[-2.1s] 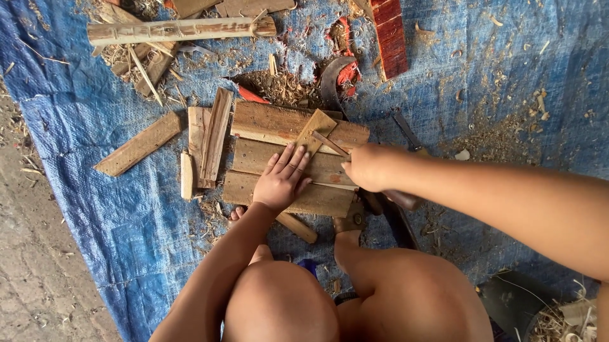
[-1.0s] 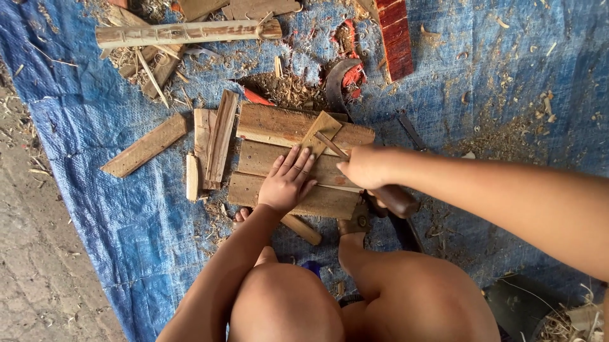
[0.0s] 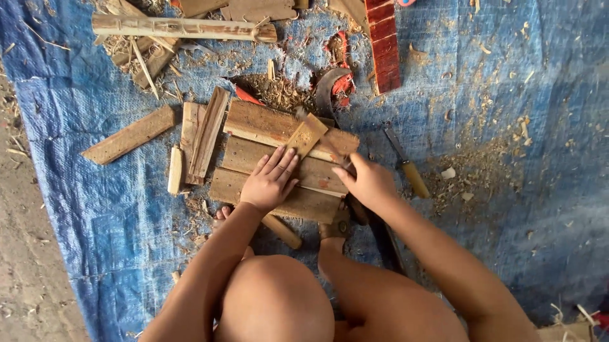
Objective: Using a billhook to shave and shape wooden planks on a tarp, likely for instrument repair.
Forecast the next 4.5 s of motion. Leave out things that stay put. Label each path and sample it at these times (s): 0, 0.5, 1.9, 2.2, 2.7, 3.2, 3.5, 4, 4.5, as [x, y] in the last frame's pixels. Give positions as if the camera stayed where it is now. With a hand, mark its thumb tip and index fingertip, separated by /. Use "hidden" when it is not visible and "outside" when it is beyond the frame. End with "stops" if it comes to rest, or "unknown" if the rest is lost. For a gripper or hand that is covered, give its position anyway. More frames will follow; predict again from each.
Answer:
chisel with dark brown handle: [356, 173] [363, 175] [350, 166] [352, 171] [350, 170] [350, 162] [345, 152] [348, 162] [352, 160]
right hand: [337, 171]/[351, 168] [360, 182]/[370, 176] [343, 163]/[369, 180] [325, 171]/[356, 183] [329, 169]/[353, 177] [339, 162]/[358, 172] [345, 152]/[359, 160] [345, 170]/[358, 174] [346, 167]/[361, 163]

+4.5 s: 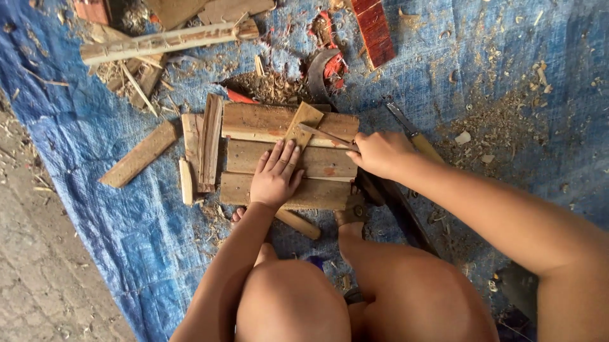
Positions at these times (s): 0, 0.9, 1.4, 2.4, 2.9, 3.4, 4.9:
flat tan wooden slat: [299, 132] [293, 108] [286, 110] [314, 131] [315, 133] [317, 132] [311, 132]
chisel with dark brown handle: [357, 148] [366, 157] [369, 159] [367, 171] [376, 160] [377, 150] [363, 148]
left hand: [302, 170]/[300, 146] [276, 138]/[284, 110] [268, 134]/[276, 117] [310, 165]/[312, 139] [313, 165]/[314, 141] [313, 164]/[311, 143] [309, 165]/[308, 143]
right hand: [351, 156]/[367, 150] [365, 160]/[359, 175] [368, 164]/[360, 172] [368, 169]/[376, 172] [377, 161]/[389, 163] [375, 152]/[394, 150] [351, 141]/[372, 157]

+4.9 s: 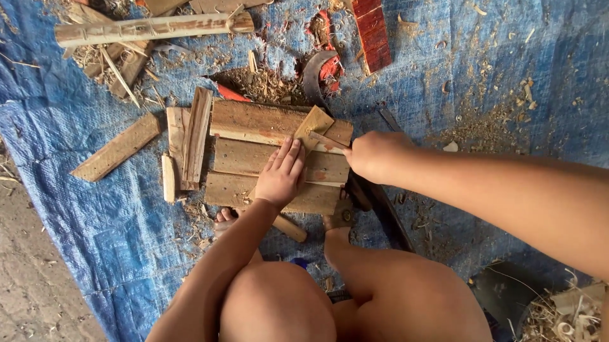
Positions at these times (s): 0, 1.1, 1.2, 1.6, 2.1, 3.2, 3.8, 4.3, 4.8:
chisel with dark brown handle: [362, 154] [363, 148] [365, 162] [363, 143] [357, 168] [357, 170] [370, 169] [373, 160] [380, 135]
right hand: [349, 147]/[370, 164] [357, 149]/[374, 159] [340, 137]/[363, 169] [342, 145]/[370, 158] [336, 144]/[347, 172] [341, 152]/[356, 183] [365, 178]/[376, 166] [373, 168]/[383, 159] [370, 135]/[374, 126]

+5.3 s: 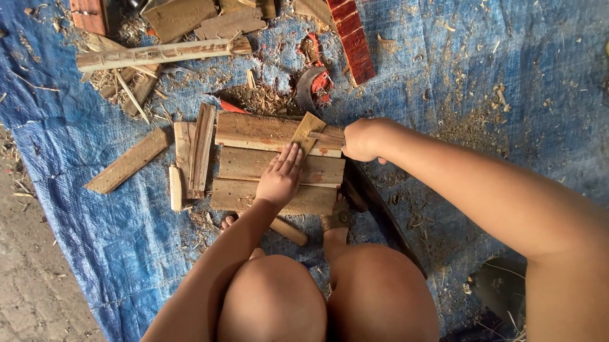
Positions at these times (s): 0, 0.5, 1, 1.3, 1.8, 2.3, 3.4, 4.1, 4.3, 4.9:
flat tan wooden slat: [304, 138] [304, 139] [302, 136] [302, 137] [301, 136] [299, 134] [251, 113] [261, 146] [256, 153] [265, 156]
chisel with dark brown handle: [360, 145] [357, 158] [351, 149] [345, 161] [348, 146] [344, 157] [366, 209] [372, 171] [369, 174] [359, 163]
left hand: [300, 170]/[302, 150] [299, 169]/[302, 151] [297, 166]/[300, 148] [297, 166]/[300, 148] [296, 165]/[299, 147] [299, 165]/[298, 145] [243, 128]/[243, 106] [243, 168]/[233, 151] [245, 196]/[230, 172] [231, 199]/[230, 174]
right hand: [349, 145]/[366, 157] [345, 156]/[362, 167] [348, 152]/[356, 149] [320, 151]/[343, 172] [344, 148]/[352, 156] [320, 144]/[339, 165] [361, 219]/[360, 227] [371, 177]/[381, 172] [373, 173]/[382, 169] [350, 172]/[363, 164]

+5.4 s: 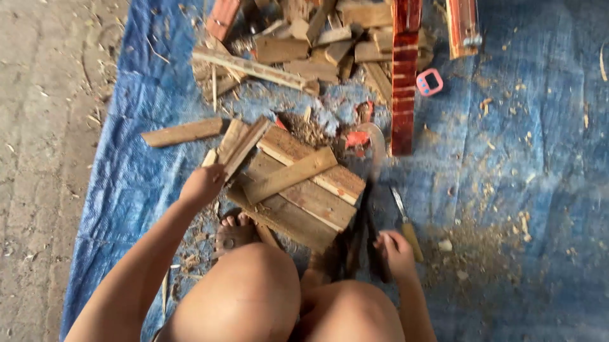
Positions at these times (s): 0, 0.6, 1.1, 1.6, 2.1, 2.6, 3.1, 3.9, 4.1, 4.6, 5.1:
long-handled curved billhook: [363, 223] [365, 221] [364, 217] [366, 218] [365, 218] [365, 218] [357, 221] [383, 233] stops
short pale wooden strip: [321, 19] [321, 19] [321, 19] [321, 19] [321, 19] [329, 19] [279, 52] [313, 175] [299, 188] [345, 209] [329, 193]
left hand: [222, 174]/[224, 175] [239, 163]/[239, 159] [269, 97]/[268, 90] [262, 56]/[265, 27] [296, 51]/[288, 33] [319, 57]/[322, 50] [271, 65]/[276, 47] [304, 199]/[309, 191] [315, 221]/[320, 216] [265, 200]/[259, 166] [262, 204]/[254, 178]
right hand: [387, 238]/[381, 235] [347, 235]/[362, 237] [352, 239]/[356, 243] [357, 244]/[362, 246] [354, 244]/[360, 247] [353, 245]/[356, 246] [345, 244]/[351, 245] [297, 224]/[329, 186] [308, 200]/[307, 192] [367, 217]/[362, 218] [343, 207]/[340, 212]

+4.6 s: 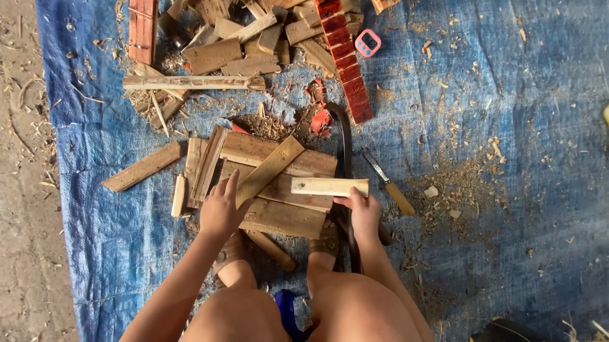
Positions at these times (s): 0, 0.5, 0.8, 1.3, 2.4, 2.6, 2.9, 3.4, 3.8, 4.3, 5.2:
flat tan wooden slat: [265, 174] [261, 170] [254, 167] [260, 159] stops
long-handled curved billhook: [349, 204] [349, 204] [349, 204] [349, 204] [368, 168] [359, 167] [349, 171] [344, 172] [357, 149] [345, 163] [349, 168]
short pale wooden strip: [329, 187] [310, 177] [300, 187] [301, 162] [307, 150] [308, 150] [301, 153] [301, 153] [307, 148] [304, 152] [307, 154]
left hand: [251, 202]/[235, 171] [252, 207]/[236, 184] [257, 201]/[236, 176] [280, 183]/[272, 179] [281, 172]/[280, 168] stops
right hand: [352, 188]/[349, 191] [328, 186]/[327, 191] [321, 193]/[323, 193] [338, 185]/[345, 180] [359, 211]/[372, 203] [353, 212]/[359, 210] [345, 212]/[360, 209] [337, 214]/[346, 216] [354, 198]/[357, 206] [346, 203]/[343, 222] [345, 206]/[352, 219]

